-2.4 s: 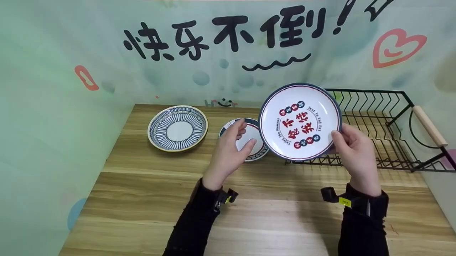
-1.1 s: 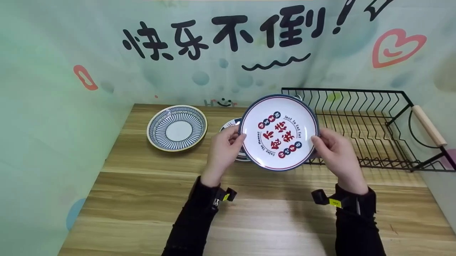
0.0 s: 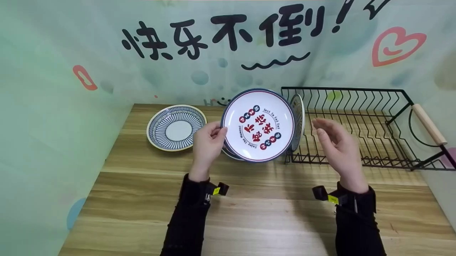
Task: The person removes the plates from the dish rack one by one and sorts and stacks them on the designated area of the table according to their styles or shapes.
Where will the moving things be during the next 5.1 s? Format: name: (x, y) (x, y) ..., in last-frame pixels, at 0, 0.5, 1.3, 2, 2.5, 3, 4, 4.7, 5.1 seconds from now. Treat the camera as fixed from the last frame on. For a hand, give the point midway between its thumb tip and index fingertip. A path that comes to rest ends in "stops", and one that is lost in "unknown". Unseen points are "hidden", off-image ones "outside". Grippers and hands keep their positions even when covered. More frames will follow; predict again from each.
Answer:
white plate with red Chinese characters and red-blue circles: (258, 125) (250, 123) (246, 127) (244, 132) (243, 135) stops
left hand: (225, 122) (220, 120) (218, 124) (219, 128) (219, 130) (219, 133) (219, 134) (223, 127) (227, 123)

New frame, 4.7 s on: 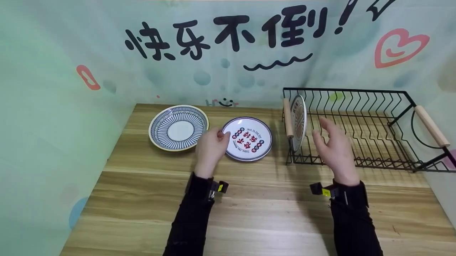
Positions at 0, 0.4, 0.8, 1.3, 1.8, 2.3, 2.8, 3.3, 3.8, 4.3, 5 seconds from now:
left hand: (225, 127) (229, 124) (236, 122) (241, 120) (246, 123) (250, 127) (255, 130) (256, 131) (256, 132) (260, 135) (262, 136)
right hand: (317, 120) (313, 119) (311, 114) (307, 113) (305, 112) (302, 116) (301, 117) (303, 118) (303, 118) (304, 119) (308, 117)

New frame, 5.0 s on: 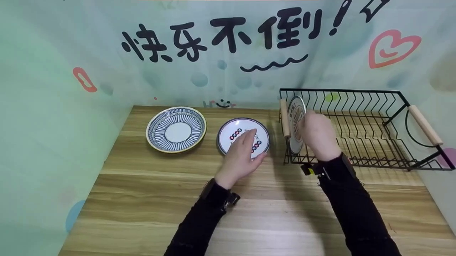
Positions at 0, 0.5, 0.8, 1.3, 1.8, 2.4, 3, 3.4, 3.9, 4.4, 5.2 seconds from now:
white plate with orange sunburst pattern: (296, 125) (302, 125) (305, 125) (313, 121) (325, 117) (331, 113) (316, 115) (308, 118) (297, 123) (290, 126) (286, 129)
left hand: (260, 136) (260, 136) (262, 137) (264, 136) (260, 133) (254, 128) (246, 124) (244, 122) stops
right hand: (304, 117) (313, 117) (321, 117) (339, 114) (353, 113) (359, 113) (348, 115) (337, 117) (325, 116) (317, 121) (313, 122)

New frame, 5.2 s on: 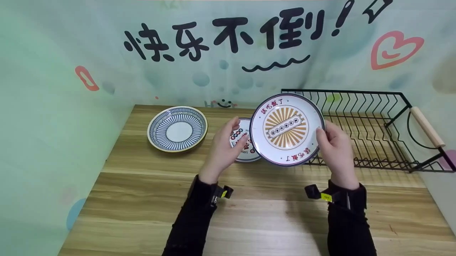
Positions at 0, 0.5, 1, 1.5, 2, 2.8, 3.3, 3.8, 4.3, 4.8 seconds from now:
white plate with orange sunburst pattern: (287, 129) (283, 132) (279, 135) (276, 137) (275, 138) (271, 138) (266, 134) (257, 131) (249, 129) (245, 131)
left hand: (242, 121) (241, 122) (244, 126) (244, 131) (243, 133) (239, 131) (235, 130) (227, 127) (222, 126) (219, 128)
right hand: (314, 123) (310, 125) (306, 127) (304, 128) (302, 127) (297, 127) (299, 123) (300, 121) stops

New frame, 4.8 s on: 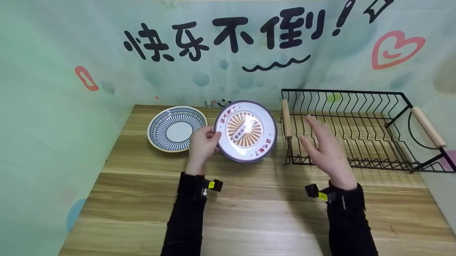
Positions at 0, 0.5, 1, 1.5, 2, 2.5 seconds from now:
left hand: (219, 128) (220, 131) (221, 133) (222, 135) stops
right hand: (303, 122) (302, 123) (302, 125) (307, 128) (310, 128) (313, 128)

